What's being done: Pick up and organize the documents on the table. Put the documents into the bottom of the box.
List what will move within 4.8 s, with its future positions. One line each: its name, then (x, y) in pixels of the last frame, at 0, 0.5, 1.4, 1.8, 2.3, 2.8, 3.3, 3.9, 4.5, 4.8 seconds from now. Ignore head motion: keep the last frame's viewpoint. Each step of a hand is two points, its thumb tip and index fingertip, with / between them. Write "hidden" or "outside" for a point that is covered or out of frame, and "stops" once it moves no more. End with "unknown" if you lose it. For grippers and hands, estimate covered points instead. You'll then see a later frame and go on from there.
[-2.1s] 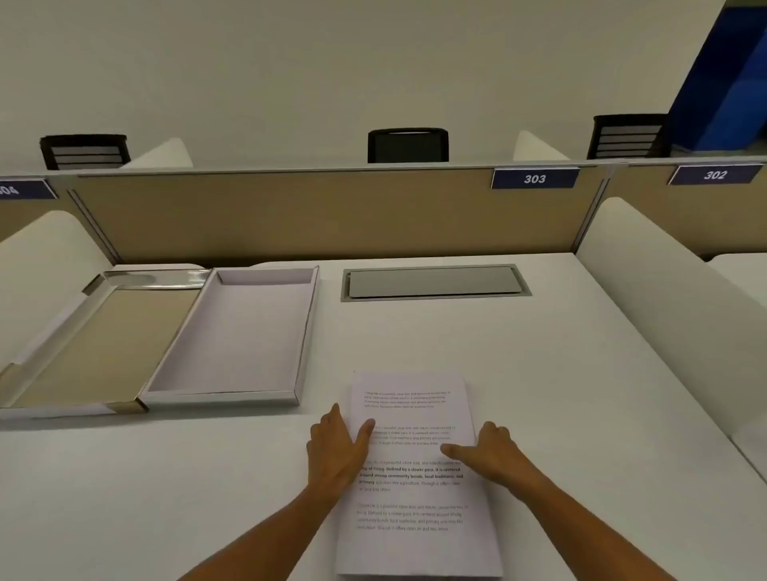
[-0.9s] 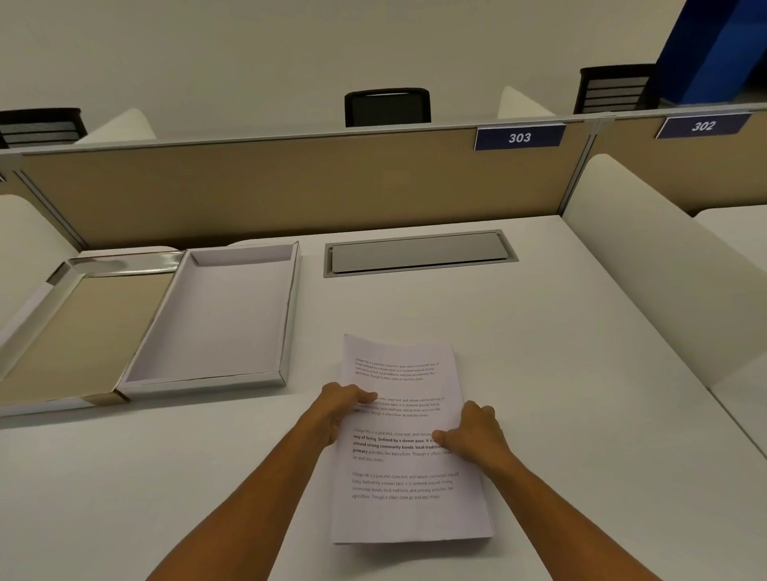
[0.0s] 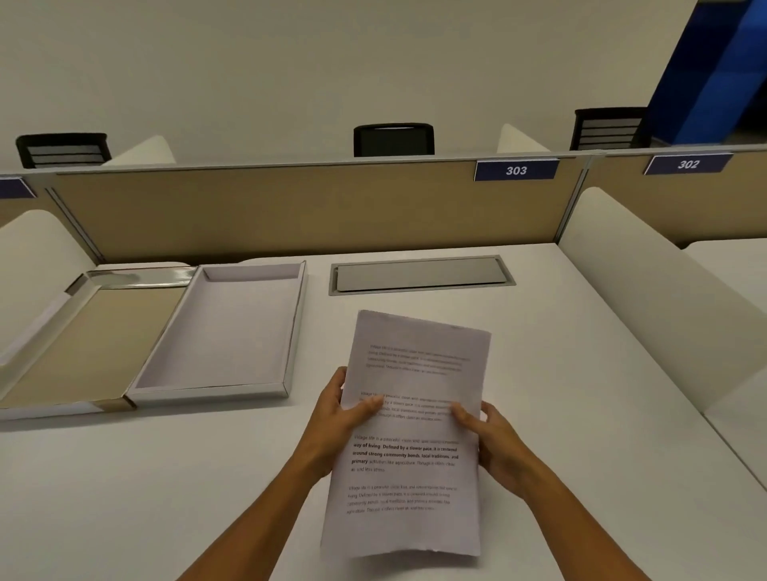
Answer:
stack of printed documents: (411, 431) (410, 393) (409, 393) (411, 393) (410, 387) (408, 391) (384, 389) (270, 353) (232, 319) (234, 320)
left hand: (381, 399)/(368, 371) (369, 386)/(355, 356) (365, 392)/(348, 365) (365, 400)/(346, 373) (361, 399)/(348, 376) (354, 412)/(351, 390) (337, 387)/(330, 380) (228, 346)/(226, 350) (196, 314)/(195, 318) (201, 317)/(200, 321)
right hand: (451, 407)/(457, 400) (454, 389)/(454, 365) (454, 396)/(462, 368) (456, 404)/(464, 373) (456, 404)/(458, 378) (456, 417)/(454, 394) (431, 387)/(430, 383) (315, 336)/(318, 343) (267, 307)/(281, 315) (268, 309)/(280, 316)

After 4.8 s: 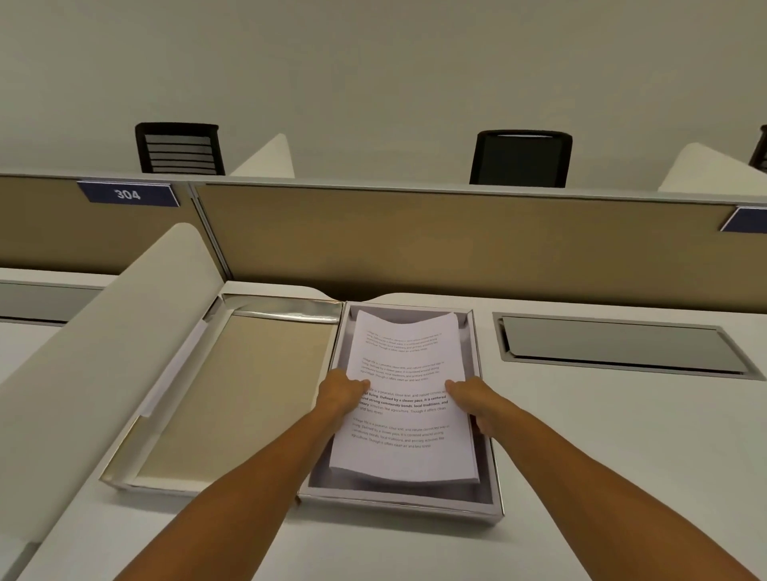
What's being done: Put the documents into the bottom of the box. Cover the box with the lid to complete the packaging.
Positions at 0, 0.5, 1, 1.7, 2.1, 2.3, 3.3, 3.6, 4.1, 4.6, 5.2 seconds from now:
gold and brown box lid: (232, 389) (232, 389) (232, 389) (232, 389) (232, 389) (232, 389) (232, 389) (232, 389) (232, 389) (244, 390) (223, 375)
left hand: (367, 383)/(359, 383) (363, 382)/(361, 382) (366, 377)/(363, 386) (373, 393)/(353, 390) (397, 473)/(397, 392) (388, 481)/(396, 399) (397, 469)/(393, 399) (367, 401)/(352, 362) (246, 431)/(166, 412) (189, 487)/(177, 498) (196, 461)/(151, 448)
right hand: (448, 382)/(452, 387) (447, 384)/(449, 391) (433, 394)/(466, 382) (421, 397)/(452, 361) (415, 339)/(420, 319) (401, 331)/(409, 315) (388, 339)/(403, 321) (387, 329)/(395, 312) (350, 352)/(352, 326) (356, 360)/(357, 327) (348, 362)/(352, 326)

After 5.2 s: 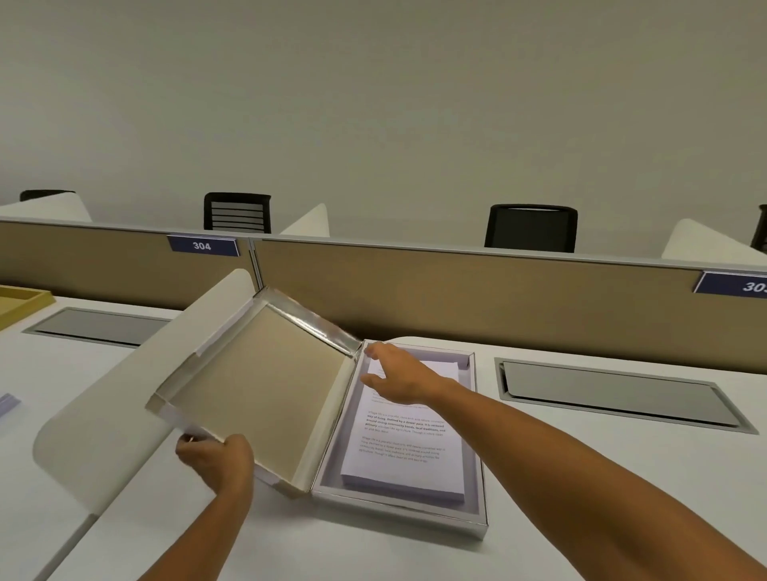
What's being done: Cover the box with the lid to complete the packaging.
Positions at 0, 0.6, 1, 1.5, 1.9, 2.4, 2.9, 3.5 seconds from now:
gold and brown box lid: (259, 388) (359, 359) (382, 395) (403, 406) (406, 416) (408, 426) (407, 430) (408, 432)
left hand: (234, 448)/(202, 434) (349, 425)/(317, 401) (405, 476)/(387, 429) (348, 417)/(327, 416) (342, 422)/(333, 428) (348, 425)/(332, 426) (389, 404)/(372, 373) (391, 412)/(375, 381)
right hand: (360, 375)/(366, 350) (398, 336)/(381, 356) (434, 360)/(435, 377) (465, 397)/(469, 410) (473, 415)/(476, 428) (465, 432)/(479, 436) (429, 408)/(451, 379) (429, 414)/(453, 388)

